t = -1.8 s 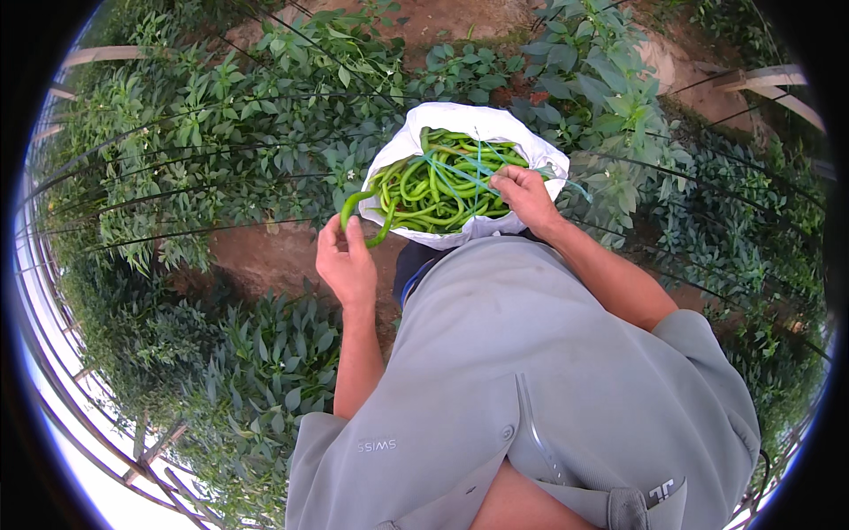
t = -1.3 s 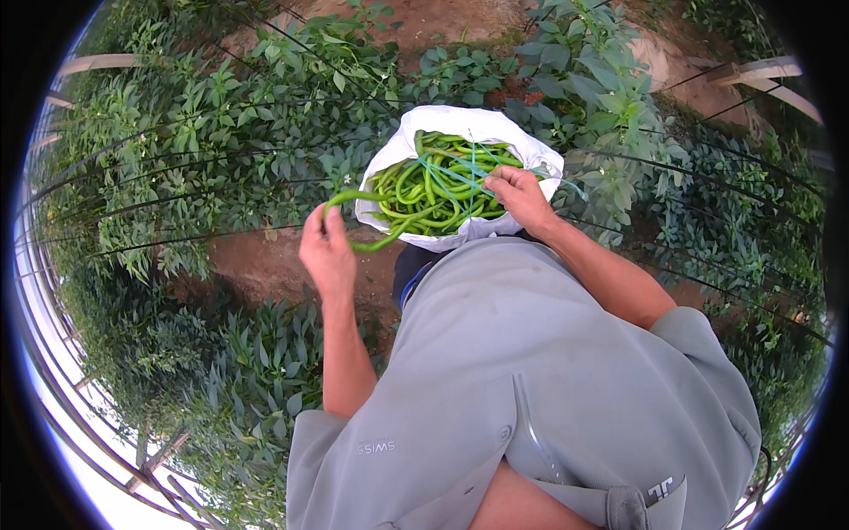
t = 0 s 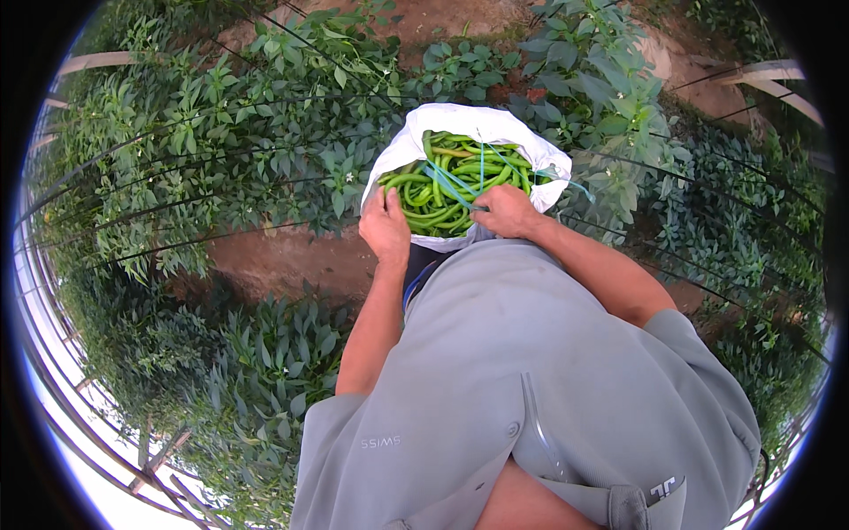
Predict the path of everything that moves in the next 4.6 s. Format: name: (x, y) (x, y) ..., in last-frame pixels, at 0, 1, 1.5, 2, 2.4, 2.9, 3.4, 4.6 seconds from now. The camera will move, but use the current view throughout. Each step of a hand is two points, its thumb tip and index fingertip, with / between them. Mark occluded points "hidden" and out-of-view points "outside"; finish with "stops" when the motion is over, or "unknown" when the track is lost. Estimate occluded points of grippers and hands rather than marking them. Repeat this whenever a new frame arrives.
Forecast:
left hand: (389, 190)/(382, 187) (446, 222)/(402, 186) (440, 234)/(432, 178) (442, 197)/(435, 188) (398, 207)/(395, 204) (389, 186)/(387, 182) (426, 209)/(423, 195) (462, 220)/(432, 181)

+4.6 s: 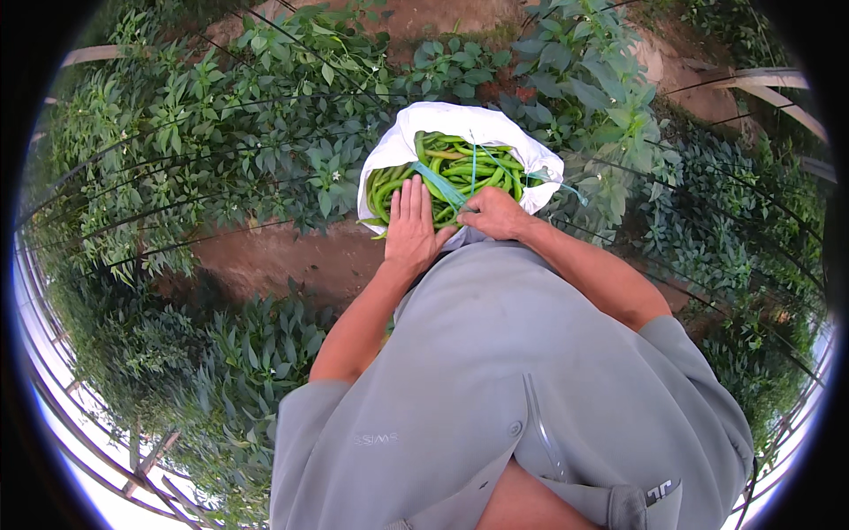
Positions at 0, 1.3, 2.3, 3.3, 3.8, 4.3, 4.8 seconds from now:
white sack of green peppers: (460, 172) (454, 174) (442, 173) stops
left hand: (449, 222)/(419, 182) (459, 242)/(434, 198) (435, 229)/(444, 224) (411, 247)/(409, 243) (409, 242)/(412, 240) (392, 238)/(375, 232) (376, 228)/(369, 219)
right hand: (461, 219)/(469, 219) (461, 194)/(468, 209) (448, 247)/(451, 237) (438, 223)/(442, 231) (433, 223)/(436, 231) (437, 221)/(438, 227) (460, 209)/(458, 215)

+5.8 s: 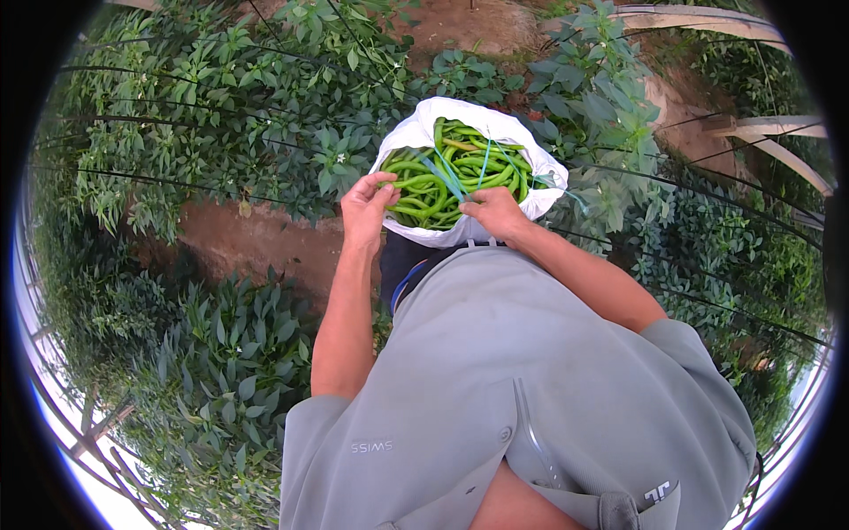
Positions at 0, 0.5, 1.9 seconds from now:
curled green pepper: (403, 167) (404, 168) (422, 174)
left hand: (390, 184)/(393, 175) (418, 185)/(419, 174) (384, 184)/(379, 178)

